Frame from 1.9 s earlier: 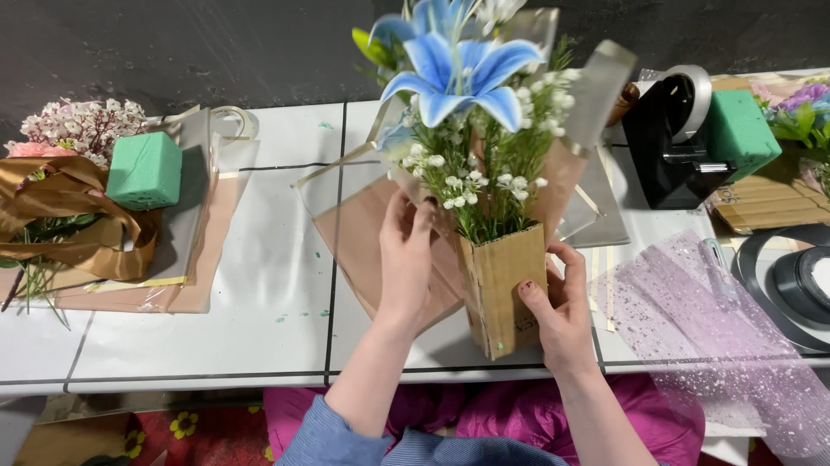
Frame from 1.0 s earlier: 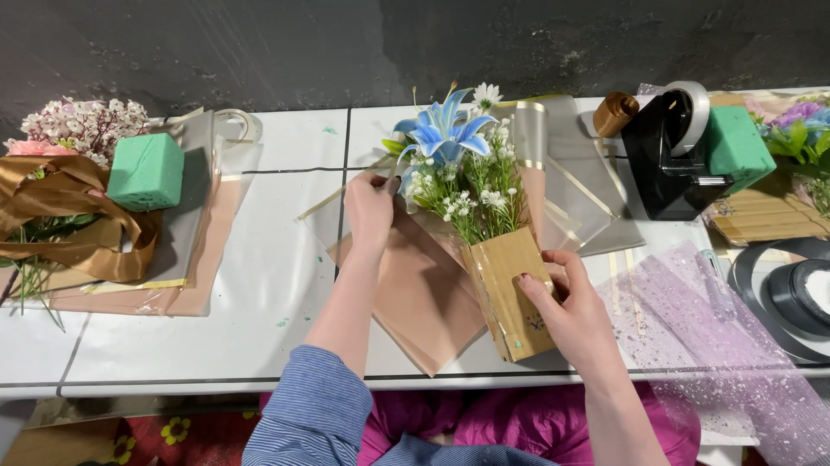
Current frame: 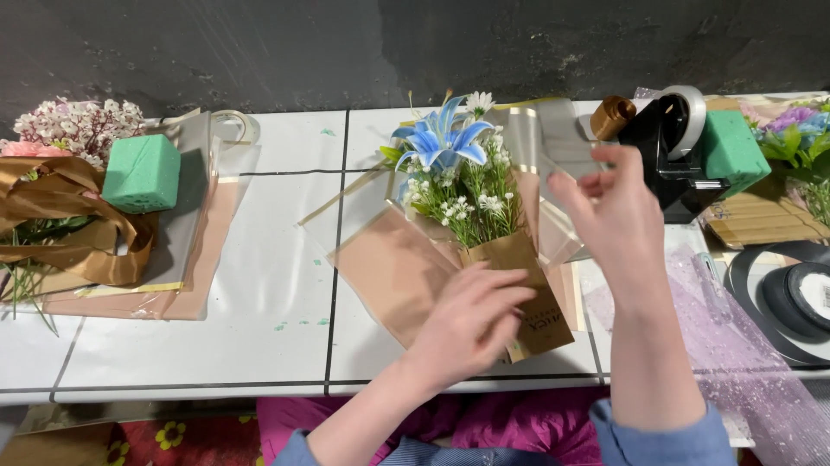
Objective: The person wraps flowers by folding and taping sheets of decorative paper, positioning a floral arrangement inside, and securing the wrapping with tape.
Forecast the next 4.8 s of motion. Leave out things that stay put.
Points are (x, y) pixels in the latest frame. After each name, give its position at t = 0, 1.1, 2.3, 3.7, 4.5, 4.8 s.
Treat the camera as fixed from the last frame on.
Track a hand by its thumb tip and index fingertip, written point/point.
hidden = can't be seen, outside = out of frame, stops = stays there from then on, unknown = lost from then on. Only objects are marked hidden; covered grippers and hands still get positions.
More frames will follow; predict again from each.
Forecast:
blue lily arrangement in cardboard box: (488, 227) (582, 170) (570, 188) stops
pink and translucent gold-edged wrapping sheets: (399, 259) (414, 248) (377, 284) (359, 294) (371, 285) (349, 294)
left hand: (509, 310)/(524, 295) (424, 327)/(425, 310) (311, 282)/(318, 282) (295, 289)/(265, 263) (307, 319)/(285, 280) (283, 309)/(272, 274)
right hand: (546, 191)/(590, 160) (569, 269)/(645, 223) (480, 308)/(480, 307) (476, 331)/(492, 354) (486, 335)/(494, 282) (485, 335)/(469, 323)

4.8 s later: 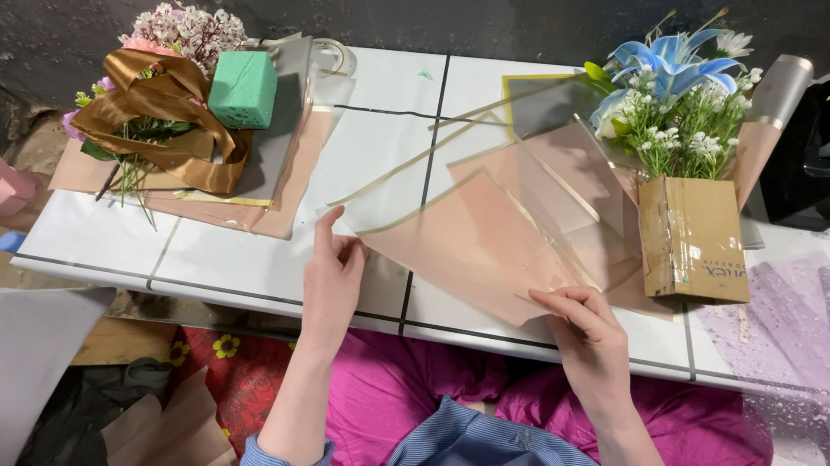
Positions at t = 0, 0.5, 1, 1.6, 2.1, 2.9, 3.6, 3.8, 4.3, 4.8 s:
pink and translucent gold-edged wrapping sheets: (467, 230) (587, 137) (550, 214) (530, 221) (517, 224) (502, 215) (510, 214) (503, 216) (502, 218) (501, 204)
left hand: (353, 248)/(347, 211) (497, 214)/(464, 133) (537, 232)/(532, 181) (503, 231)/(517, 202) (419, 208)/(433, 195) (460, 307)/(466, 315) (433, 232)/(452, 212) (383, 245)/(386, 246) (427, 265)/(396, 244) (383, 228)/(414, 194)
right hand: (551, 313)/(538, 297) (602, 262)/(612, 257) (596, 271)/(621, 235) (546, 275)/(534, 234) (525, 281)/(516, 240) (551, 265)/(521, 240) (514, 314)/(521, 252) (514, 323)/(518, 249) (501, 312)/(519, 252) (554, 302)/(548, 252)

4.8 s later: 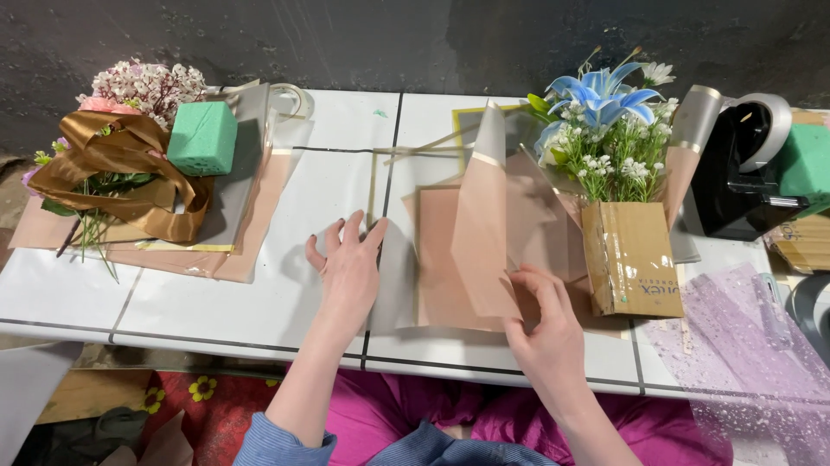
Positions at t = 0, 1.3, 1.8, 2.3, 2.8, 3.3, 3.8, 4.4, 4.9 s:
pink and translucent gold-edged wrapping sheets: (464, 233) (458, 239) (461, 241) (461, 238) (463, 238) (460, 248) (473, 233) (484, 219) (476, 239)
left hand: (353, 261)/(381, 226) (386, 286)/(364, 242) (400, 265)/(385, 224) (443, 270)/(431, 231) (449, 258)/(447, 238) (423, 260)/(429, 239) (438, 250)/(429, 226) (474, 256)/(466, 244) (485, 275)/(471, 262)
right hand: (519, 328)/(510, 280) (499, 339)/(520, 257) (525, 251)/(536, 212) (497, 280)/(487, 249) (485, 277)/(480, 254) (487, 256)/(506, 240) (499, 231)/(508, 229) (514, 221)/(516, 231) (503, 248)/(509, 250)

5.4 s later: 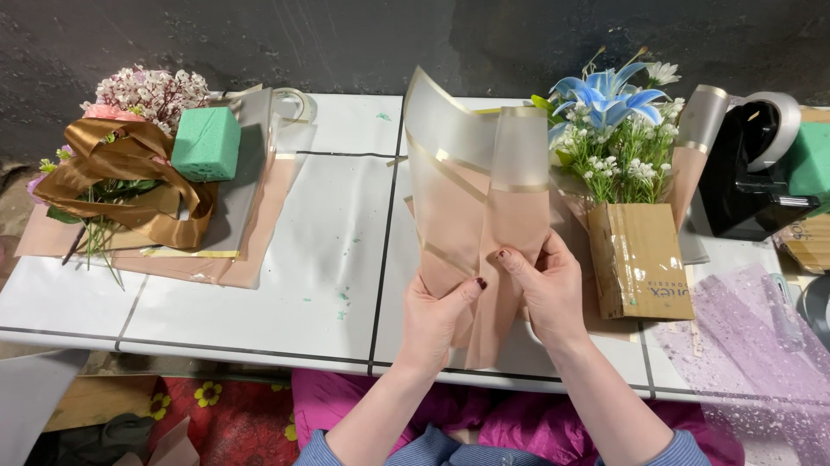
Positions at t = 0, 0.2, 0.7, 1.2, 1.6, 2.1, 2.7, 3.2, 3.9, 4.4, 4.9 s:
pink and translucent gold-edged wrapping sheets: (480, 214) (498, 200) (513, 213) (479, 217) (481, 216) (484, 202) (481, 212) (463, 211) (485, 194) (812, 201) (735, 212)
left hand: (495, 276)/(474, 252) (486, 287)/(474, 268) (480, 292)/(478, 285) (486, 271)/(467, 249) (482, 261)/(472, 249) (490, 263)/(472, 244) (480, 266)/(471, 252) (462, 242)/(456, 228) (486, 206)/(478, 195) (539, 250)/(538, 239) (618, 255)/(575, 237)
right hand: (497, 249)/(514, 239) (514, 250)/(530, 230) (595, 195)/(587, 180) (503, 253)/(508, 247) (494, 266)/(505, 253) (493, 286)/(508, 254) (498, 281)/(506, 249) (486, 293)/(493, 278) (508, 279)/(515, 262) (736, 271)/(755, 270) (684, 269)/(693, 264)

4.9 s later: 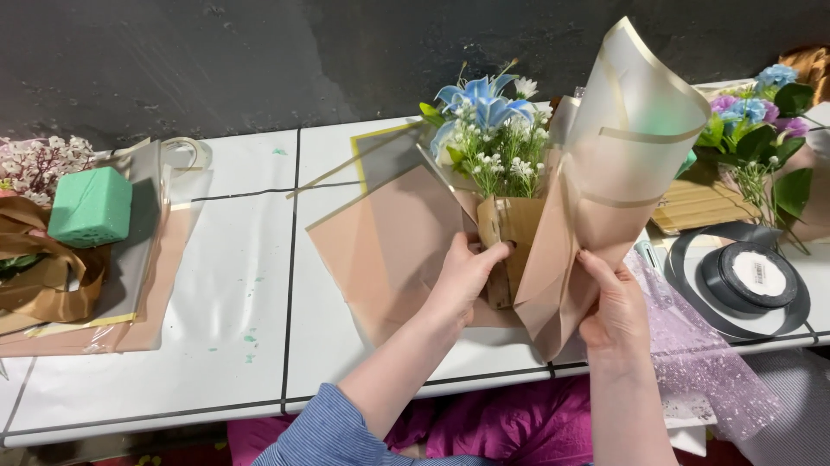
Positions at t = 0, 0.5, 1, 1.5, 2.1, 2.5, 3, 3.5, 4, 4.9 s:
blue lily arrangement in cardboard box: (506, 190) (419, 206) (339, 215) stops
pink and translucent gold-edged wrapping sheets: (610, 194) (611, 200) (512, 253) (496, 229) (507, 238) stops
left hand: (513, 250)/(484, 238) (365, 238)/(360, 225) (420, 289)/(429, 269) (478, 273)/(485, 247) (487, 299)/(489, 263) (488, 299)/(490, 261) (489, 299)/(487, 255) (489, 300)/(487, 255) (490, 307)/(488, 258) (490, 311)/(487, 262)
right hand: (580, 251)/(588, 245) (575, 260)/(579, 254) (510, 278)/(515, 273) (492, 254)/(493, 260) (680, 154)/(679, 161) (665, 154)/(689, 156) (680, 163)/(687, 172) (683, 173)/(678, 182) (639, 185)/(641, 187) (482, 203)/(482, 203)

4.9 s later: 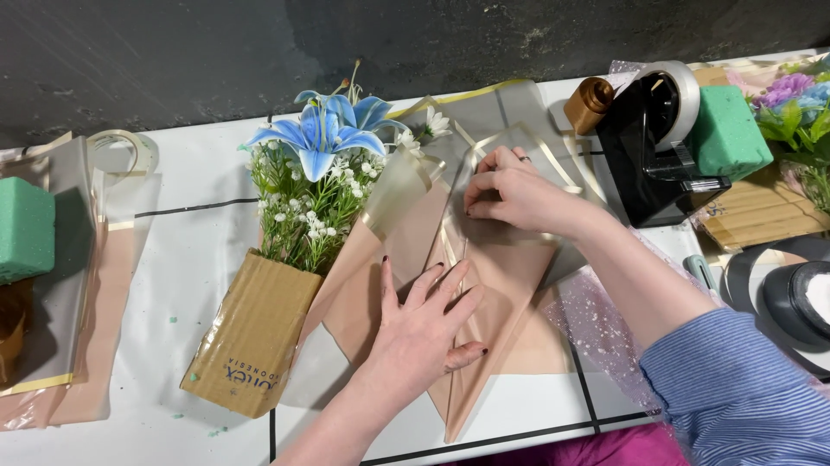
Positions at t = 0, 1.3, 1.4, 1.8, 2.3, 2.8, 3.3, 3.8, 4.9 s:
left hand: (480, 346)/(477, 292) (478, 341)/(473, 285) (478, 340)/(473, 285) (479, 340)/(471, 286) (480, 342)/(473, 287) (476, 344)/(465, 294) (478, 343)/(465, 293) (479, 342)/(468, 284) (483, 344)/(469, 273)
right hand: (470, 214)/(469, 213) (696, 159)/(710, 167) (702, 159)/(717, 168) (699, 195)/(698, 203) (667, 206)/(673, 211) (469, 263)/(472, 257) (464, 260)/(457, 248) (697, 156)/(699, 159) (669, 210)/(674, 214)

